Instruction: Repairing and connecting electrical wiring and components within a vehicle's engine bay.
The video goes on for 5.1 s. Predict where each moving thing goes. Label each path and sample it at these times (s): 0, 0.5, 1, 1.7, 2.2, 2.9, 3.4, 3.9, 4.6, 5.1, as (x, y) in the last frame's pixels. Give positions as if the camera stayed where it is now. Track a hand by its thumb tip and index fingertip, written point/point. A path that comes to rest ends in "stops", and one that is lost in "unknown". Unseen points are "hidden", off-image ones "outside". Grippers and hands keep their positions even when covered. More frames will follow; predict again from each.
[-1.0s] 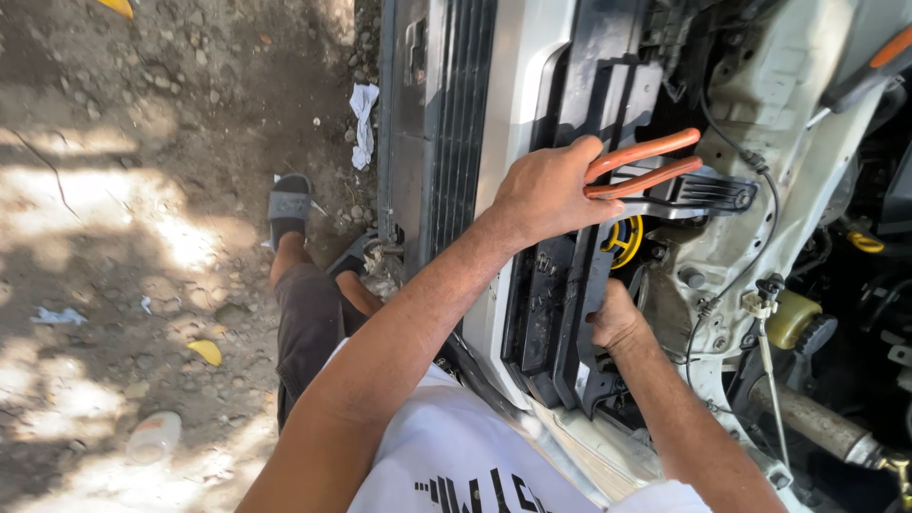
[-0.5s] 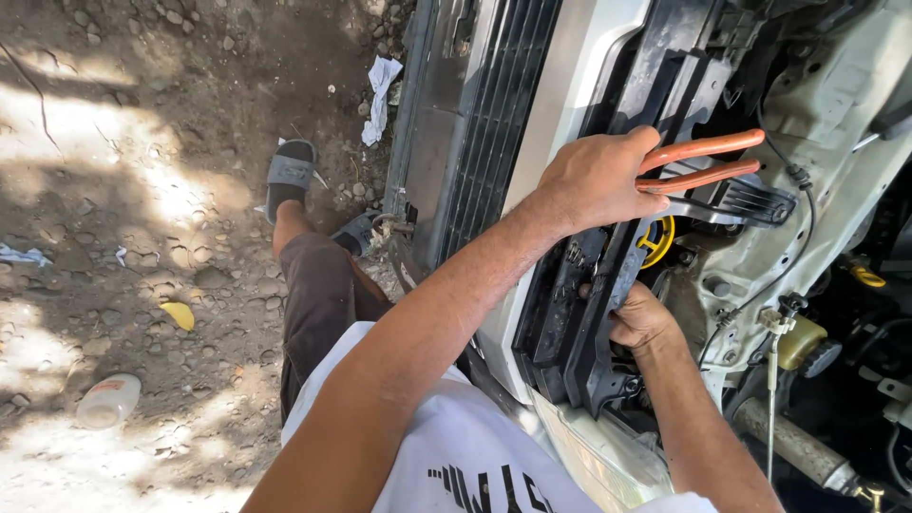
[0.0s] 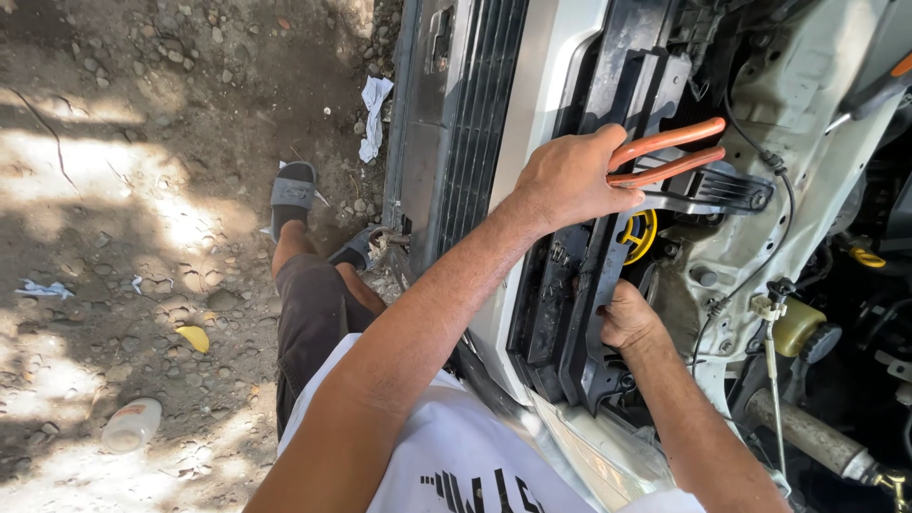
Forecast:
orange-handled pliers: (650, 160) (647, 161) (648, 161) (659, 158) (489, 184) (377, 211) (694, 285) (664, 341) (639, 316) (664, 333)
small metal wrench: hidden hidden hidden (729, 243) outside hidden hidden hidden hidden hidden
left hand: (638, 200)/(608, 170) (637, 202)/(608, 172) (640, 202)/(610, 171) (651, 205)/(613, 175) (504, 224)/(483, 198) (383, 250)/(368, 248) (679, 301)/(669, 279) (688, 300)/(684, 276) (615, 268)/(607, 259) (679, 315)/(692, 280)
right hand: (586, 280)/(575, 278) (592, 286)/(574, 282) (587, 286)/(570, 286) (733, 270)/(733, 258) outside (882, 142)/outside (713, 354)/(762, 280) (656, 366)/(660, 383) (680, 333)/(680, 331) (677, 347)/(702, 328)

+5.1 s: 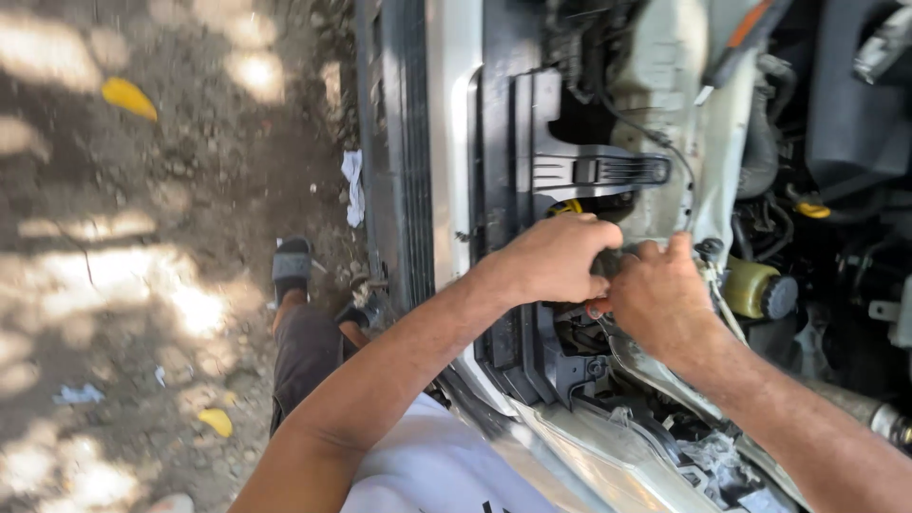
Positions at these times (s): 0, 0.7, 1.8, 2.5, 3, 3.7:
orange-handled pliers: (598, 305) hidden (625, 371) (624, 372) (630, 369) (639, 387)
left hand: (600, 281)/(604, 247) (583, 341)/(584, 338) (566, 340)/(562, 343) (568, 328)/(566, 330) (563, 325)/(555, 327) (574, 338)/(564, 346)
right hand: (611, 314)/(633, 293) (604, 358)/(604, 358) (616, 356)/(602, 360) (623, 325)/(589, 344) (620, 326)/(581, 342) (627, 354)/(607, 360)

